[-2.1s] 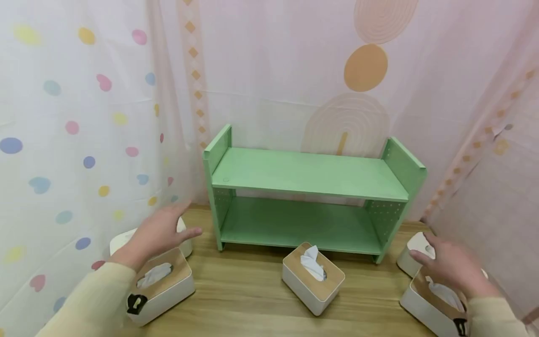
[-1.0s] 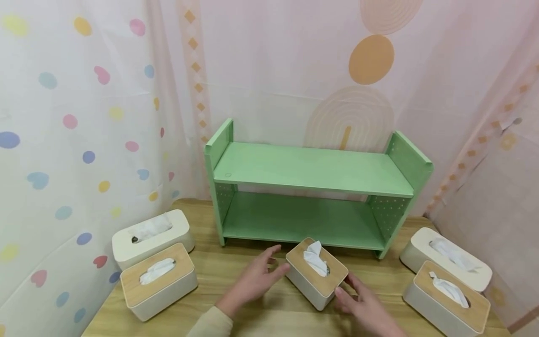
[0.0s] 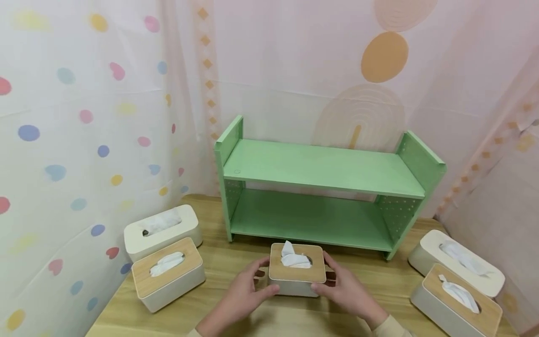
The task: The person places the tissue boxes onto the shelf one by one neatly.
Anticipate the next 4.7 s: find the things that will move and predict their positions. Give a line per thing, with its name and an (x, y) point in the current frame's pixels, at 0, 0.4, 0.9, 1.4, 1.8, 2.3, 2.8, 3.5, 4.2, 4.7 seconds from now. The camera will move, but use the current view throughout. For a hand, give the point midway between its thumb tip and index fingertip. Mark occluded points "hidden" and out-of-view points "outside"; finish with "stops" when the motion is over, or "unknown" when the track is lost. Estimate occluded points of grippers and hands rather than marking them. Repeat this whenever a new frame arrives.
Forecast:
white tissue box with wooden lid: (296, 269) (288, 270) (289, 270) (288, 269) (287, 269) (281, 251) (281, 229) (271, 218) (271, 218) (266, 213)
left hand: (264, 270) (256, 263) (255, 267) (255, 265) (254, 264) (248, 247) (248, 223) (238, 220) (239, 229) (235, 226)
right hand: (304, 266) (298, 266) (298, 265) (299, 265) (297, 265) (293, 248) (291, 225) (281, 220) (278, 237) (272, 233)

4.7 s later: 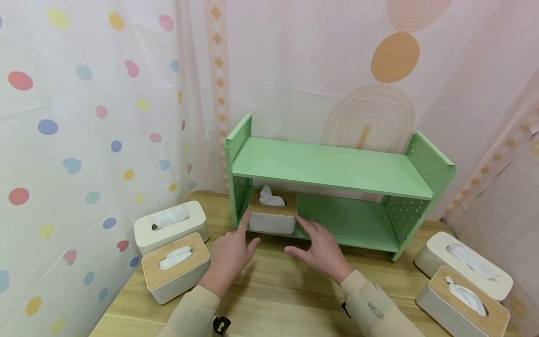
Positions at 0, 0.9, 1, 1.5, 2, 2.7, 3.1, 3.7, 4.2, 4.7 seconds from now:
white tissue box with wooden lid: (273, 211) (265, 206) stops
white tissue box with wooden lid: (176, 268) (176, 268) (176, 268) (176, 268) (176, 268) (176, 266) (186, 266) (261, 266) (294, 265) (294, 265)
left hand: (242, 223) (239, 219) (238, 219) (237, 219) (229, 226) (193, 248) (200, 251) (271, 256) (304, 258) (270, 255)
right hand: (278, 230) (269, 226) (268, 226) (266, 228) (265, 235) (260, 246) (262, 256) (299, 258) (326, 258) (317, 258)

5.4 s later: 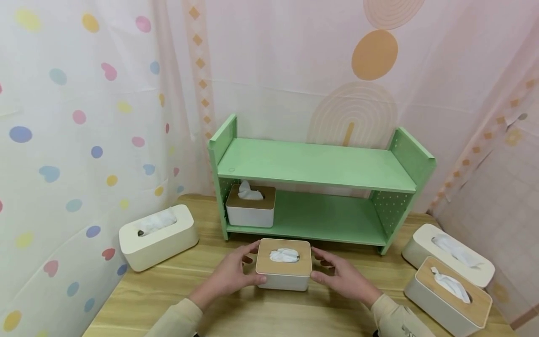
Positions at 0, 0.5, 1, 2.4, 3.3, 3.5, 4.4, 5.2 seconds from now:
white tissue box with wooden lid: (284, 263) (285, 264) (286, 264) (292, 263) (297, 262) (302, 253) (312, 235) (313, 222)
left hand: (251, 257) (253, 257) (254, 260) (259, 256) (262, 254) (267, 246) (277, 226) (282, 218)
right hand: (298, 257) (299, 260) (300, 261) (303, 259) (308, 258) (314, 250) (324, 231) (323, 221)

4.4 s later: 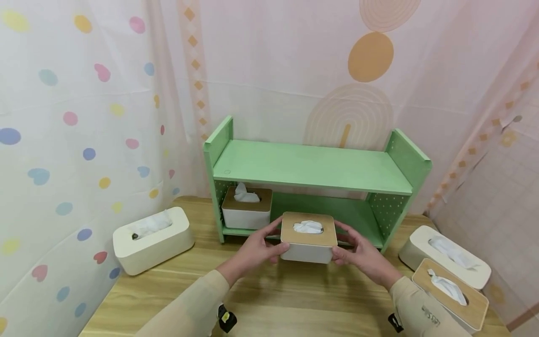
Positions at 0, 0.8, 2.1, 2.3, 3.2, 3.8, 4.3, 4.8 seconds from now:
white tissue box with wooden lid: (308, 237) (310, 224) (309, 216) (308, 214) stops
left hand: (273, 228) (278, 220) (276, 233) (277, 232) (276, 230) (275, 231) (270, 255) (274, 279)
right hand: (321, 233) (320, 223) (319, 237) (319, 235) (316, 232) (318, 233) (339, 258) (432, 283)

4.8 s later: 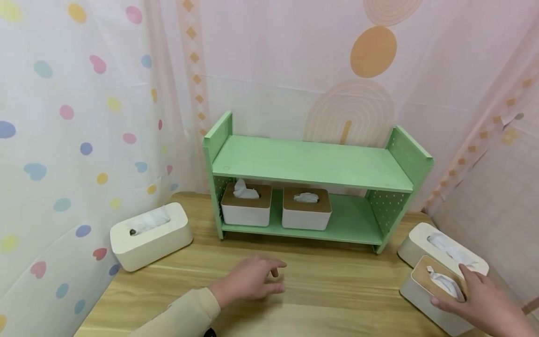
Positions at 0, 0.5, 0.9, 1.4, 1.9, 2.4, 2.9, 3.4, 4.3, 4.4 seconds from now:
white tissue box with wooden lid: (441, 294) (441, 293) (426, 291) (358, 275) (331, 267) (334, 267) (335, 267) (351, 256) (362, 230) (362, 230)
left hand: (273, 276) (274, 283) (276, 285) (283, 282) (287, 271) (293, 265) (300, 266) (317, 260) (331, 234) (331, 234)
right hand: (430, 280) (437, 290) (421, 288) (353, 270) (326, 259) (343, 266) (343, 268) (361, 259) (372, 233) (372, 231)

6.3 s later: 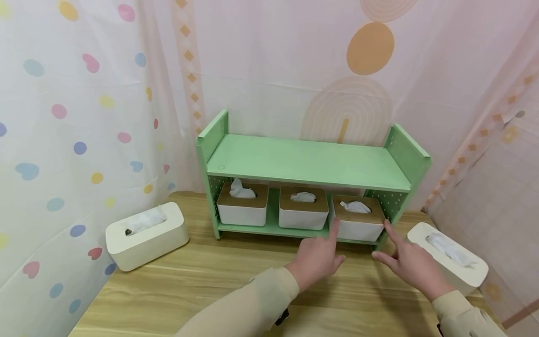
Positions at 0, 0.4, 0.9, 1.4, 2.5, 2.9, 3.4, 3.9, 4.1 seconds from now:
left hand: (328, 236) (328, 231) (324, 243) (244, 262) (106, 234) (101, 236) (96, 240) (98, 238) (101, 237)
right hand: (365, 236) (364, 231) (362, 233) (366, 262) (332, 268) (328, 268) stops

